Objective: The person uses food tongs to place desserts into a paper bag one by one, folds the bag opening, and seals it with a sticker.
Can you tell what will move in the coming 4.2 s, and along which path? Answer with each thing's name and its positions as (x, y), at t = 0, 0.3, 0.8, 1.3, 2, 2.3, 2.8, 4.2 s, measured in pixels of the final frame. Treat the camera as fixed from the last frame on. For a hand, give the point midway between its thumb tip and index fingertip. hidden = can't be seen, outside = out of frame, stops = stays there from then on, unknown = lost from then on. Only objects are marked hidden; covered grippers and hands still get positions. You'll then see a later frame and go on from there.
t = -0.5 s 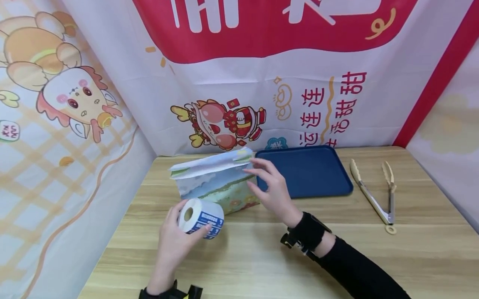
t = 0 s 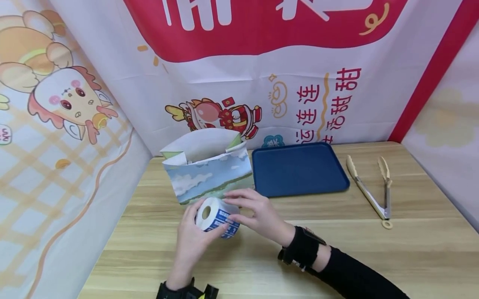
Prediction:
roll of blue stickers: (218, 218) (224, 218) (225, 219) (225, 219) (224, 219) (224, 219) (219, 220) (143, 241)
blue sticker label: hidden hidden hidden hidden hidden hidden (239, 215) (254, 185)
left hand: (214, 211) (220, 212) (222, 213) (222, 212) (221, 212) (220, 211) (214, 212) (137, 236)
right hand: (223, 209) (223, 212) (224, 213) (226, 213) (227, 213) (230, 214) (237, 212) (248, 169)

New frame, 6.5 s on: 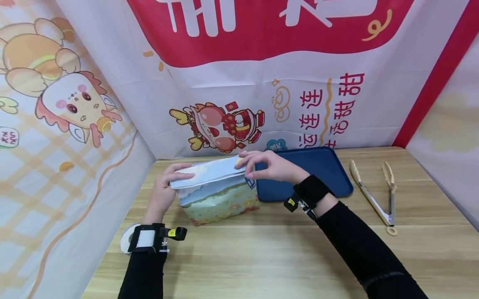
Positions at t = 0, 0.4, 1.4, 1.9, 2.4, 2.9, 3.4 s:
blue sticker label: (251, 181) (247, 183) (217, 183) (218, 183) (216, 182) stops
right hand: (244, 175) (237, 180) (211, 172) (210, 171) (212, 167) (217, 174) unknown

